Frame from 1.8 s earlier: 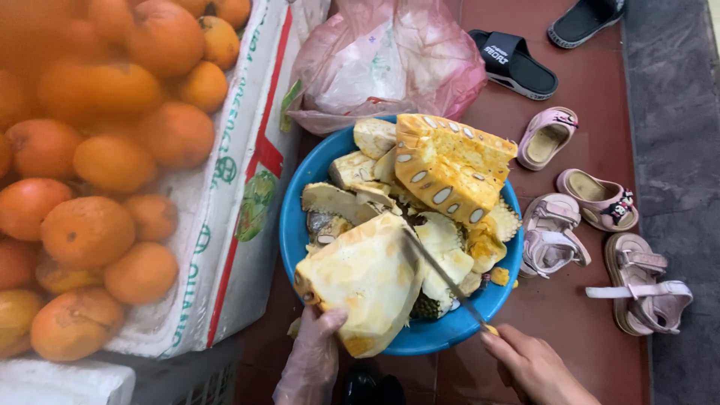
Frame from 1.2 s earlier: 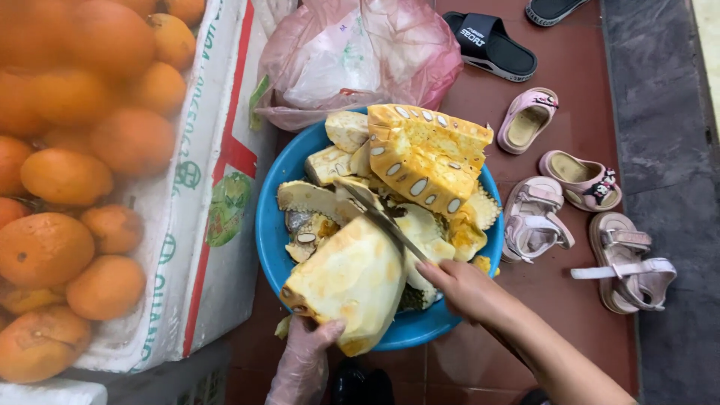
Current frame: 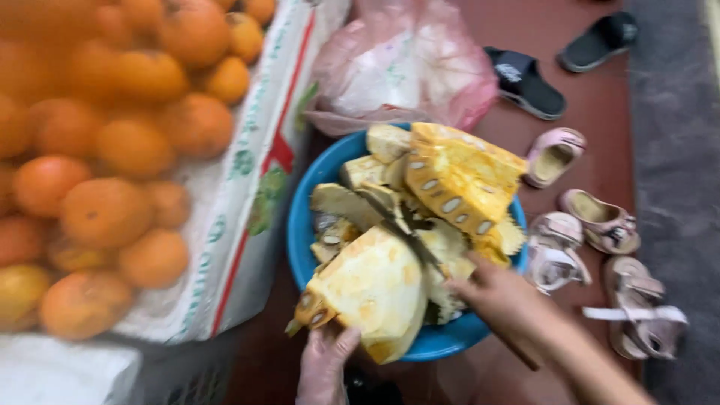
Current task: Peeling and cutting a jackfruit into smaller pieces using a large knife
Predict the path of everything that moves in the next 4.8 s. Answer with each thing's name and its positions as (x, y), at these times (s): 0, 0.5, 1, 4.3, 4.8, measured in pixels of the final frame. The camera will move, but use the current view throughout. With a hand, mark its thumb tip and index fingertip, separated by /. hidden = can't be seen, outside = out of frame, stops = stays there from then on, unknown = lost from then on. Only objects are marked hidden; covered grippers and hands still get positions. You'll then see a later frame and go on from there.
large knife with wooden handle: (441, 270) (427, 253) stops
left hand: (358, 330)/(336, 296) (333, 256)/(270, 207) (282, 187)/(259, 153) unknown
right hand: (445, 282)/(454, 257) (438, 72)/(427, 59) (443, 116)/(438, 119) unknown

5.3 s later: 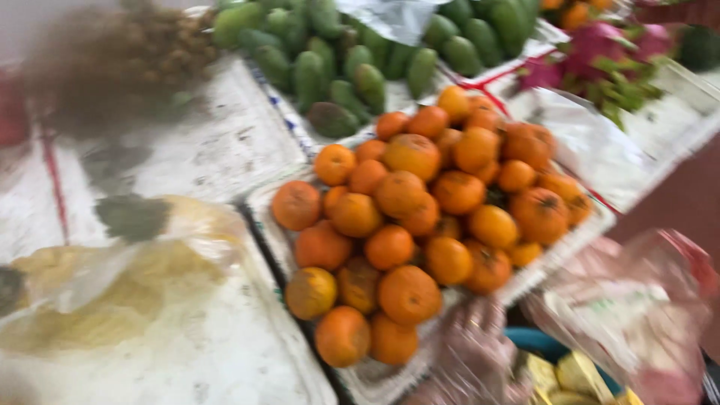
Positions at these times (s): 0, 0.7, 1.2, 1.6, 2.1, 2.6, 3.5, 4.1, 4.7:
right hand: (645, 94)/(612, 82) outside outside outside outside outside outside outside outside

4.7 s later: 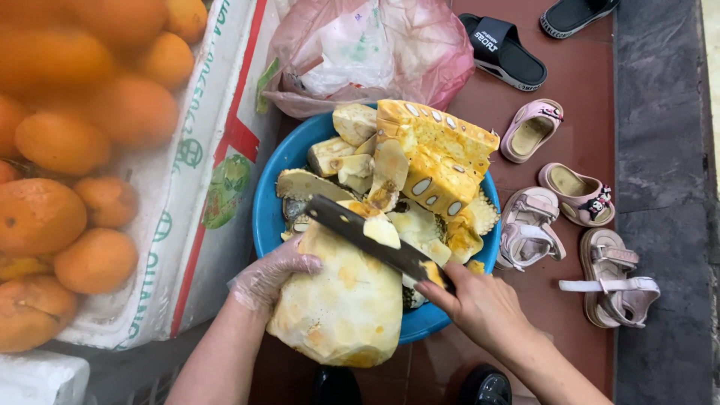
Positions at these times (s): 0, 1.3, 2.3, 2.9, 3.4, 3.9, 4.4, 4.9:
large knife with wooden handle: (405, 259) (410, 279) (459, 272) (409, 291) (396, 286) (401, 274) (435, 283) (419, 306)
pale peeled jackfruit chunk: (340, 292) (349, 298) (333, 253) (331, 248) (330, 247) (333, 245) stops
left hand: (321, 267)/(350, 234) (335, 259)/(350, 233) (341, 264)/(356, 206) (370, 226)/(356, 189) (365, 221)/(375, 206) (366, 222)/(375, 208) (365, 233)/(376, 209) (359, 238)/(372, 208)
right hand: (421, 288)/(452, 292) (424, 306)/(454, 307) (480, 303)/(468, 335) (418, 323)/(431, 340) (405, 317)/(419, 333) (410, 287)/(419, 312) (447, 287)/(441, 329) (434, 340)/(440, 363)

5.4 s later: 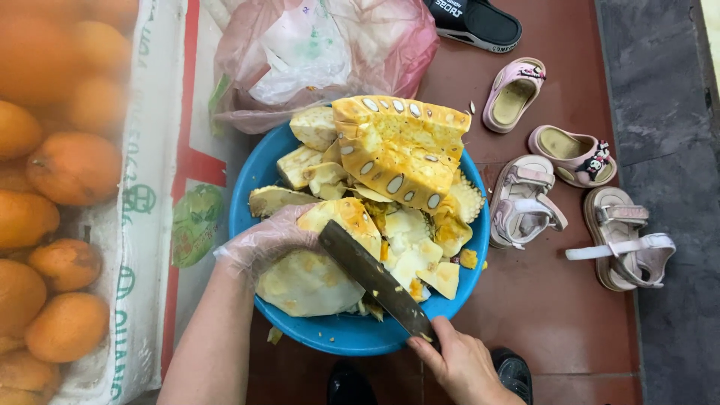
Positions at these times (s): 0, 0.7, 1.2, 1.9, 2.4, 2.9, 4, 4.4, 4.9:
large knife with wooden handle: (399, 304) (396, 268) (396, 259) (417, 272) (416, 276) (452, 310) (462, 301) (481, 296) (481, 359)
pale peeled jackfruit chunk: (316, 263) (325, 261) (335, 261) (339, 259) (338, 263) (330, 269) (325, 256) (327, 264) (356, 266)
left hand: (334, 250)/(348, 219) (355, 234)/(339, 195) (360, 226)/(351, 217) (362, 220)/(365, 217) (361, 221)/(367, 214) (349, 242)/(371, 225) (322, 253)/(333, 242) (315, 260)/(331, 240) (316, 252)/(333, 240)
right hand: (411, 337)/(431, 336) (408, 299)/(428, 319) (402, 277)/(409, 309) (424, 277)/(434, 323) (423, 273)/(431, 321) (468, 307)/(468, 364) (485, 344)/(488, 366) (495, 348)/(493, 353) (519, 388)/(524, 376)

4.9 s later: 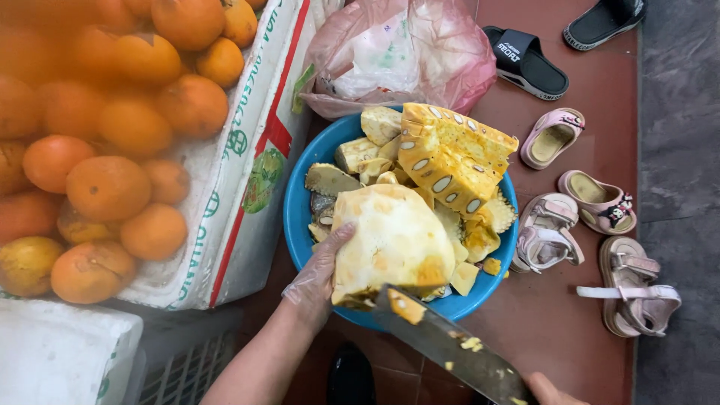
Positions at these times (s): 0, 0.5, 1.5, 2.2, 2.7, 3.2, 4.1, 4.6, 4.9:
large knife with wooden handle: (478, 366) (465, 324) (467, 290) (447, 243) (485, 330) (476, 331) (441, 280) (462, 267) (481, 338)
pale peeled jackfruit chunk: (389, 245) (379, 236) (360, 232) (372, 265) (355, 247) (359, 243) (363, 243) (372, 262) (366, 254)
left hand: (361, 223)/(371, 222) (346, 221)/(355, 211) (325, 232)/(346, 218) (330, 258)/(356, 245) (308, 239)/(336, 228) (314, 235)/(340, 227) (317, 238)/(344, 232) (330, 250)/(354, 241) (322, 242)/(349, 237)
right hand: (510, 397)/(516, 388) (478, 365)/(516, 349) (479, 328)/(509, 310) (456, 266)/(471, 287) (512, 377)/(524, 353) (504, 374)/(533, 347) (455, 321)/(489, 293) (479, 268)/(473, 308) (508, 375)/(522, 355)

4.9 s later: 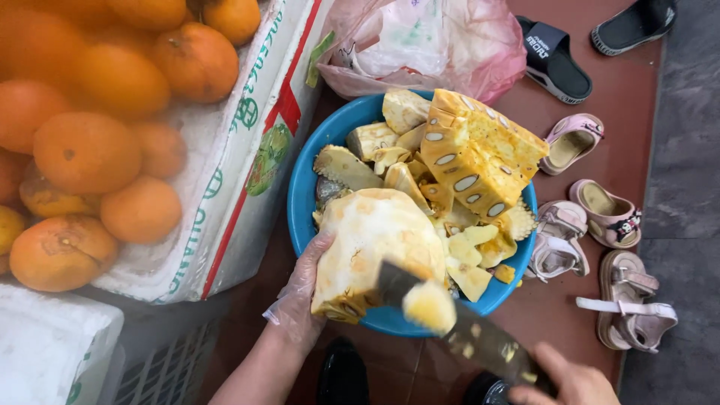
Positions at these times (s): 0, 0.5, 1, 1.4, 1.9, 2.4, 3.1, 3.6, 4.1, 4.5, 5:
large knife with wooden handle: (484, 343) (445, 306) (451, 255) (484, 281) (508, 342) (458, 245) (463, 252) (478, 284) (449, 295) (457, 286) (438, 336)
pale peeled jackfruit chunk: (377, 250) (388, 244) (386, 248) (380, 250) (374, 252) (390, 285) (389, 294) (380, 261) (381, 247) (391, 243) (396, 225)
left hand: (333, 233)/(358, 229) (340, 232)/(360, 227) (343, 232)/(363, 226) (336, 237)/(358, 227) (331, 245)/(355, 232) (345, 265)/(373, 248) (353, 277)/(385, 262) (380, 238)/(386, 240) (271, 226)/(323, 204) (348, 272)/(340, 217) (359, 258)/(348, 227)
right hand: (511, 384)/(524, 364) (460, 347)/(496, 331) (462, 304)/(501, 293) (504, 316)/(511, 342) (524, 380)/(551, 365) (475, 283)/(497, 289) (480, 279)/(489, 307) (499, 318)/(492, 347) (464, 330)/(470, 355) (473, 311)/(457, 344) (449, 375)/(470, 366)

